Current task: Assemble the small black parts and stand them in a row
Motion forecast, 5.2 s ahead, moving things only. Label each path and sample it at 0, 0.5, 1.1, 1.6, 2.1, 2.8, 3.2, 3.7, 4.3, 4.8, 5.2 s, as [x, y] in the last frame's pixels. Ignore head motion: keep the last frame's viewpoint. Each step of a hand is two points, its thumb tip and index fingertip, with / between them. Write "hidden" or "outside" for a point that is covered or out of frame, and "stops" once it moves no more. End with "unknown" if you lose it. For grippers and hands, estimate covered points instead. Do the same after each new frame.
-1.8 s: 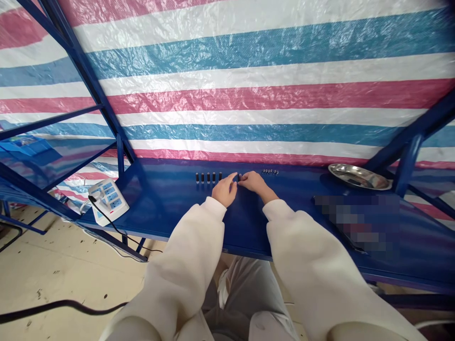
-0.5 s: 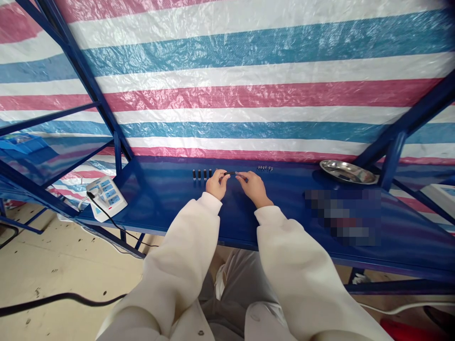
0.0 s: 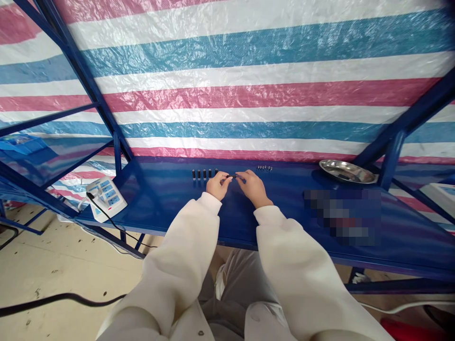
small black tube: [232, 176] [232, 177] [232, 177] [229, 172] [222, 173] stops
left hand: [231, 178]/[230, 177] [231, 179]/[229, 180] [230, 180]/[229, 180] [214, 166]/[214, 171] [206, 165]/[211, 172] [232, 185]/[236, 184] [235, 193]/[237, 186] [235, 193]/[238, 186] [225, 176]/[228, 180] [207, 170]/[213, 174] [211, 168]/[215, 175]
right hand: [238, 178]/[235, 174] [235, 180]/[231, 172] [234, 180]/[230, 174] [227, 179]/[229, 179] [221, 179]/[223, 180] [236, 187]/[237, 182] [240, 188]/[239, 181] [240, 189]/[239, 181] [239, 184]/[235, 179] [221, 180]/[224, 177] [221, 178]/[222, 179]

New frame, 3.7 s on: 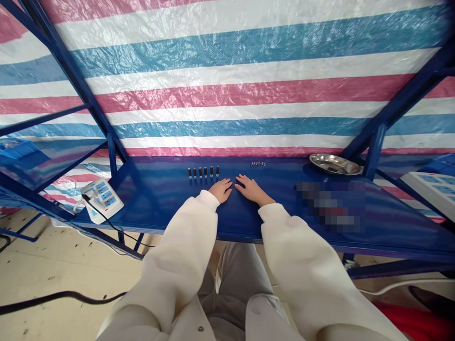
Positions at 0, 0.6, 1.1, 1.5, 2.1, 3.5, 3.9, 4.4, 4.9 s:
left hand: [230, 190]/[233, 182] [220, 174]/[223, 177] [203, 168]/[208, 172] [206, 166]/[210, 173] [224, 176]/[225, 170] [220, 173]/[221, 180] [218, 171]/[219, 181] [217, 173]/[219, 174] [222, 179]/[225, 177]
right hand: [235, 185]/[234, 178] [234, 181]/[230, 176] [216, 177]/[219, 174] [216, 176]/[217, 177] [234, 174]/[228, 171] [231, 175]/[226, 171] [230, 175]/[226, 171] [233, 174]/[231, 173] [226, 179]/[223, 178]

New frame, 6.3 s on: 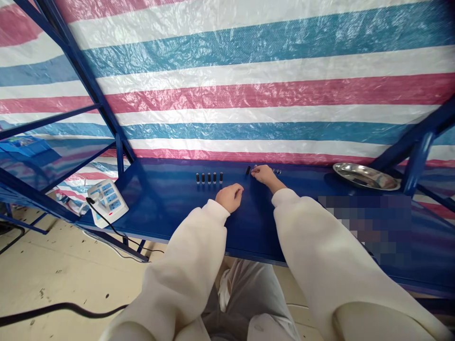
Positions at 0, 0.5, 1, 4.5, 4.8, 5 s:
small black tube: [221, 177] [221, 177] [221, 177] [238, 183] stops
clear plastic cap: hidden hidden hidden [245, 181] [246, 174] [235, 176]
left hand: [240, 192]/[244, 192] [230, 185]/[230, 181] [212, 171]/[214, 178] [230, 172]/[233, 188] [234, 175]/[230, 184] [239, 179]/[234, 182]
right hand: [253, 174]/[251, 174] [254, 177]/[256, 178] [221, 185]/[222, 181] [249, 174]/[248, 187] [258, 171]/[248, 182] [245, 176]/[239, 178]

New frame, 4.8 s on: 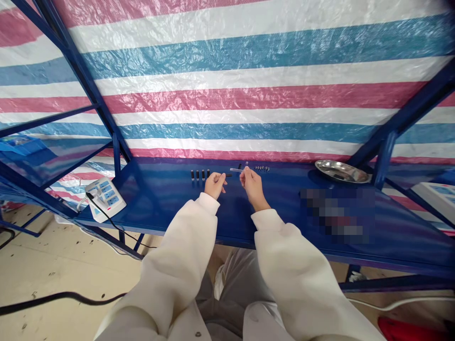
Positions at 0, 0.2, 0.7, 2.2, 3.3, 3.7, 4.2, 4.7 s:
small black tube: [228, 175] [230, 176] [227, 177] [240, 171] stops
small black tube: [208, 173] [208, 173] [208, 173] [208, 173] [208, 173] [209, 173] [211, 175] [220, 181]
clear plastic cap: [235, 170] [226, 171] [228, 172] [243, 169] stops
left hand: [226, 172]/[223, 180] [230, 175]/[226, 178] [227, 175]/[225, 177] [229, 186]/[232, 186] [223, 182]/[222, 172] [216, 181]/[207, 167] [216, 180]/[211, 169] [220, 180]/[221, 180]
right hand: [247, 167]/[239, 178] [235, 172]/[230, 175] [229, 178]/[226, 179] [243, 175]/[243, 175] [244, 174]/[247, 173] [232, 174]/[230, 177] [229, 180]/[226, 183] [229, 186]/[227, 179]

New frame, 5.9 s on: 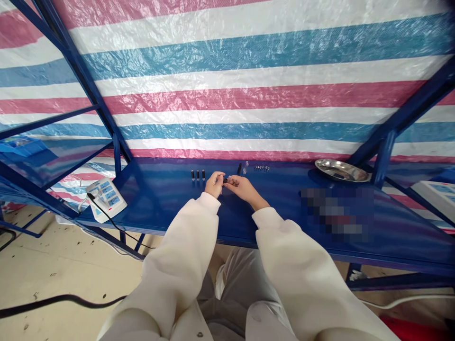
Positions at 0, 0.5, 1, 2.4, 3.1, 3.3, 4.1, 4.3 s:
small black tube: [225, 180] [240, 171] stops
small black tube: [203, 173] [203, 173] [203, 173] [203, 174] [204, 174] [207, 174] [228, 177] [228, 177]
clear plastic cap: [229, 178] hidden hidden [245, 171] stops
left hand: [223, 175]/[226, 175] [224, 179]/[227, 178] [225, 180]/[228, 178] [215, 179]/[203, 166] [214, 178]/[203, 167] [214, 178]/[210, 170] [225, 172]/[225, 177] [225, 172]/[224, 177]
right hand: [225, 185]/[229, 187] [241, 175]/[242, 176] [241, 174]/[242, 176] [245, 180]/[249, 182] [230, 185]/[229, 188] [230, 185]/[228, 188] [234, 173]/[231, 174] [234, 173]/[231, 174]

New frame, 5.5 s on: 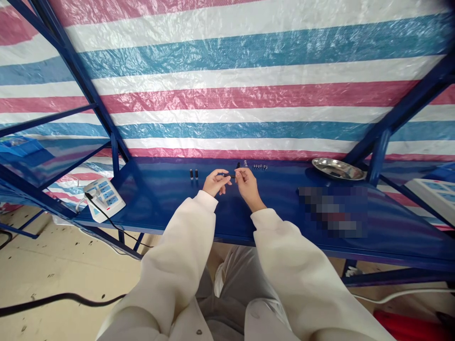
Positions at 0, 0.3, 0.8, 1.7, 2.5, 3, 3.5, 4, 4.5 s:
small black tube: [227, 175] [229, 176] [227, 178] [222, 175] [226, 179] [238, 175] stops
clear plastic cap: hidden hidden [233, 177] [231, 174] [229, 176] [235, 175] [240, 174] stops
left hand: [231, 176]/[227, 174] [227, 175]/[226, 177] [222, 171]/[220, 185] [217, 169]/[218, 181] [229, 175]/[226, 177] [224, 175]/[222, 177] [226, 177]/[224, 179] [225, 177]/[224, 179] [222, 177]/[222, 175]
right hand: [236, 172]/[235, 173] [235, 173]/[234, 171] [233, 173]/[233, 171] [238, 171]/[237, 174] [225, 183]/[224, 185] [238, 179]/[240, 181] [239, 177]/[240, 179] [243, 178]/[243, 179] [243, 178]/[244, 179]

